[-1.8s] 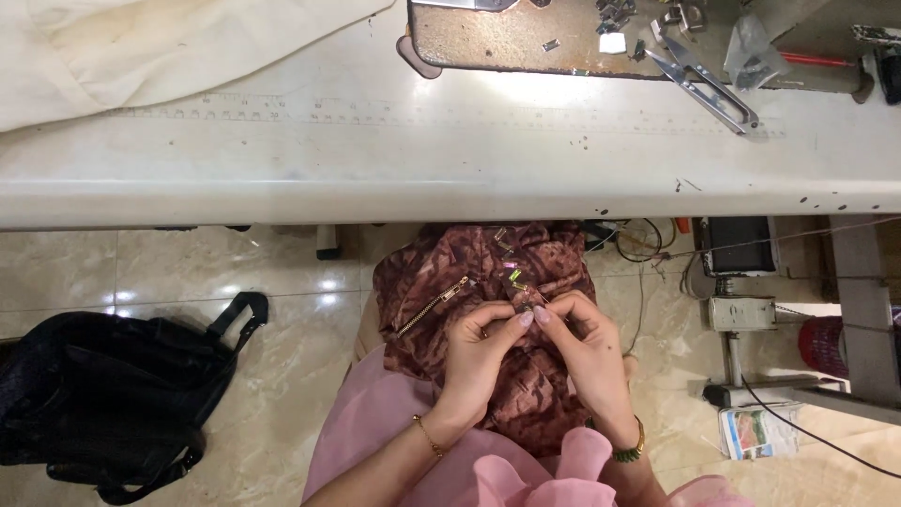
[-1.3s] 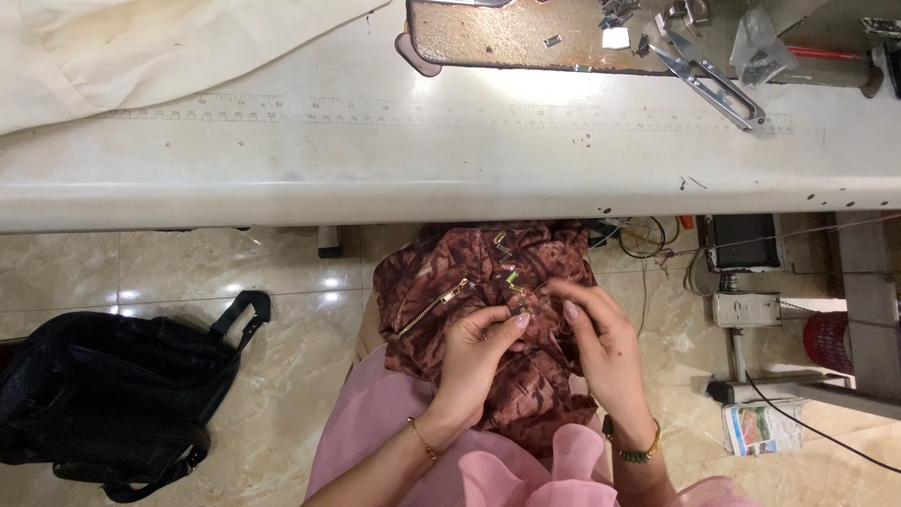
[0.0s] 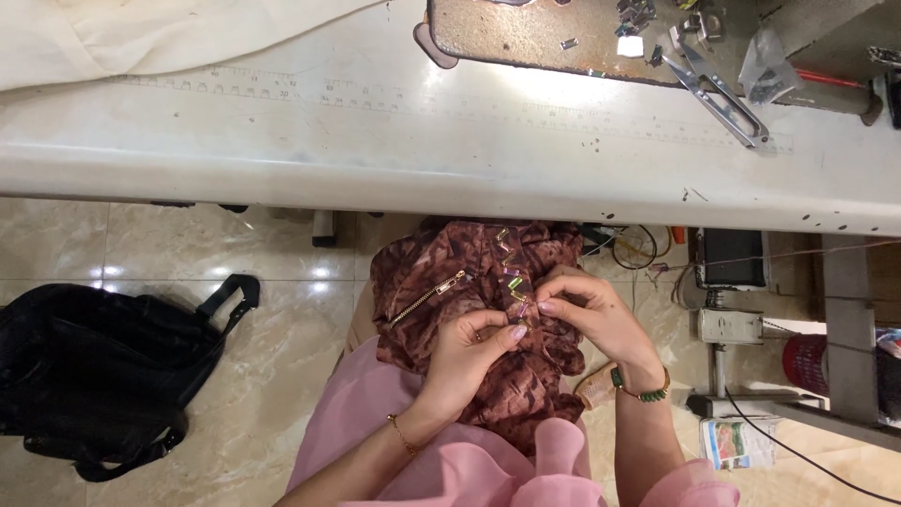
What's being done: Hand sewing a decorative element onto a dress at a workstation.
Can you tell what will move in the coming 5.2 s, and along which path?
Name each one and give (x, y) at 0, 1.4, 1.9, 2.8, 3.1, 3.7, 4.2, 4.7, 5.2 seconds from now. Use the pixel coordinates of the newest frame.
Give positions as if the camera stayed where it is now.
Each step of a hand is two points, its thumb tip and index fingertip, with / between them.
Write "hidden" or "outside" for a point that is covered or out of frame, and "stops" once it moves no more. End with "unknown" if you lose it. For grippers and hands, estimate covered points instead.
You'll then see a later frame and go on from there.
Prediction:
brown patterned dress with beaded trim: (486, 324) (489, 331) (486, 331) (495, 340) (500, 339) (513, 329) (501, 338) stops
left hand: (517, 333)/(522, 326) (527, 337)/(531, 335) (526, 332)/(528, 336) (508, 351)/(511, 353) (508, 366)/(509, 370) (533, 322)/(524, 324) (511, 326)/(506, 331) (507, 329)/(510, 326) (510, 328)/(514, 325)
right hand: (544, 305)/(538, 305) (546, 309)/(547, 311) (546, 306)/(543, 307) (557, 294)/(553, 300) (539, 288)/(539, 297) (615, 301)/(609, 301) (554, 311)/(553, 305) (539, 303)/(540, 302) (535, 307)/(536, 308)

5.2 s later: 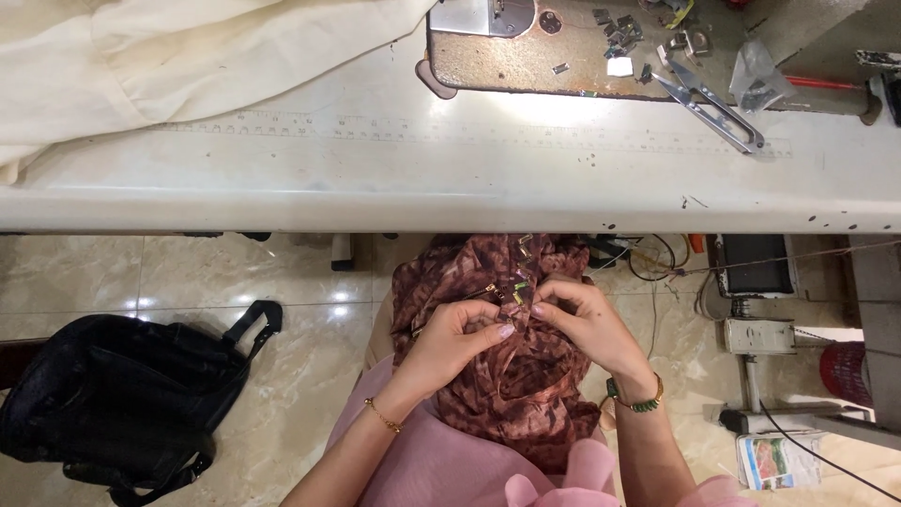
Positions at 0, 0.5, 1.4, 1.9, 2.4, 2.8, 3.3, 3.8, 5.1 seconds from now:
right hand: (534, 309)/(536, 310) (536, 309)/(536, 310) (534, 309)/(531, 312) (535, 311)/(531, 314) (535, 313)/(532, 317) (538, 312)/(534, 319) (538, 312)/(537, 318) (538, 320)/(536, 320) (535, 329)/(529, 316)

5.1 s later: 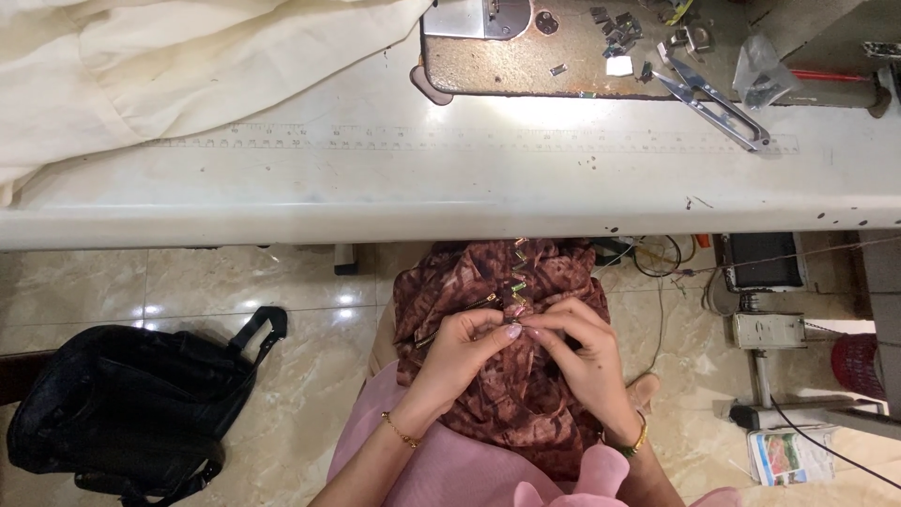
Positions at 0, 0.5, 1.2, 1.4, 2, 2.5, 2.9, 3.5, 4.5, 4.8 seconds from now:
left hand: (515, 329)/(522, 332) (516, 338)/(522, 339) (520, 349)/(521, 351) (522, 351)/(526, 350) (529, 354)/(531, 353) (529, 354)/(529, 357) (530, 354)/(529, 359) (529, 352)/(525, 346) (527, 350)/(528, 339) (523, 349)/(526, 336)
right hand: (534, 334)/(529, 321) (547, 323)/(541, 315) (546, 326)/(546, 327) (544, 328)/(543, 330) (541, 328)/(532, 327) (546, 326)/(533, 329) (547, 326)/(536, 328) (546, 325)/(536, 329) (547, 322)/(548, 328) (548, 318)/(548, 324)

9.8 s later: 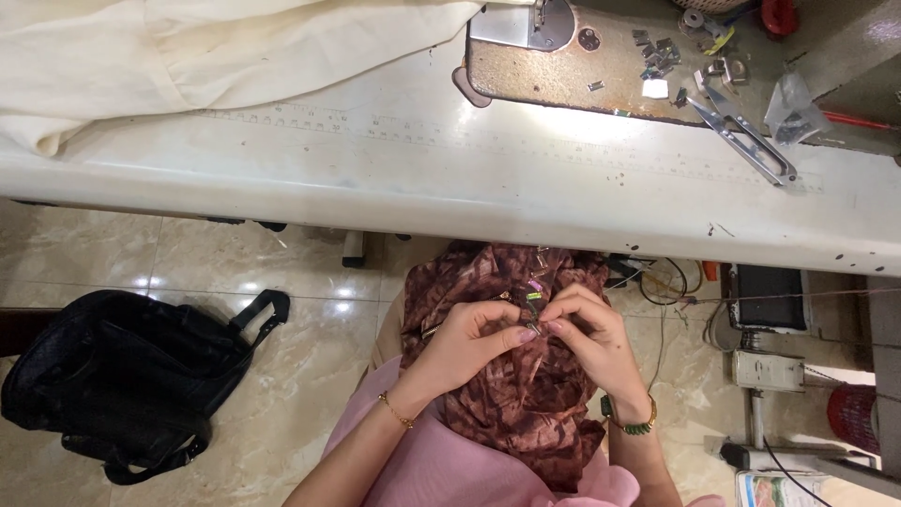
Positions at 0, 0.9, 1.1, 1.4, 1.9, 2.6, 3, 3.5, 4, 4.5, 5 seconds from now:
left hand: (528, 336)/(529, 339) (528, 332)/(527, 325) (526, 331)/(524, 325) (526, 334)/(523, 323) (528, 336)/(527, 327) (528, 340)/(530, 332) (529, 340)/(528, 333) (531, 342)/(525, 339) (531, 318)/(526, 316) (535, 318)/(534, 319) (534, 326)/(530, 335)
right hand: (550, 324)/(547, 319) (548, 323)/(547, 320) (550, 326)/(544, 321) (551, 326)/(544, 321) (553, 325)/(548, 322) (548, 326)/(545, 326) (552, 326)/(546, 323) (547, 327)/(546, 325) (569, 315)/(575, 297) (549, 328)/(556, 309) (549, 329)/(551, 316)

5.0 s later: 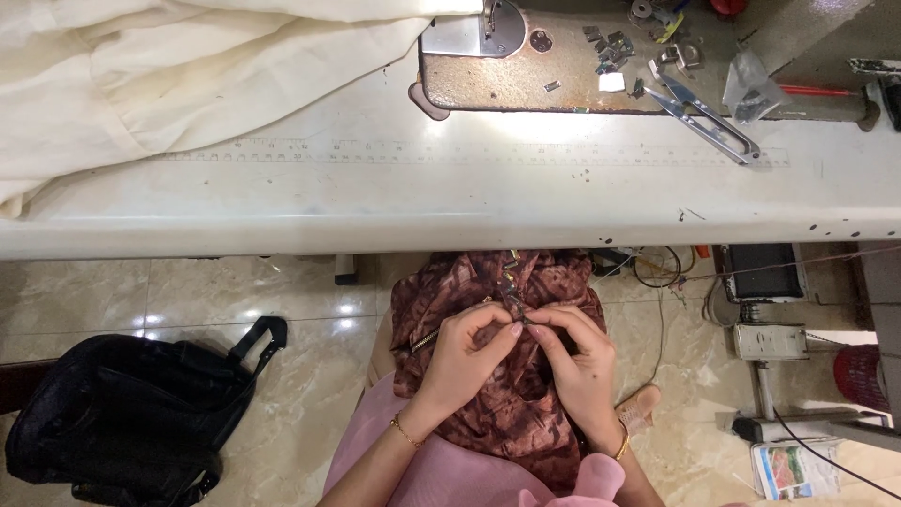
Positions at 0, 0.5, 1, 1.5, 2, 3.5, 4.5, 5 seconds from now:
brown patterned dress with beaded trim: (497, 358) (496, 359) (495, 357) (510, 352) (538, 345) (513, 352) stops
left hand: (517, 328)/(515, 336) (516, 329)/(514, 336) (512, 339)/(515, 328) (522, 302)/(537, 307) (557, 300)/(569, 284) (509, 328)/(509, 320) (518, 349)/(520, 338) (515, 336)/(519, 333)
right hand: (534, 328)/(534, 315) (534, 331)/(532, 320) (560, 338)/(557, 326) (566, 412)/(565, 410) (598, 409)/(596, 407) (543, 344)/(534, 332) (540, 343)/(540, 331) (548, 346)/(547, 332)

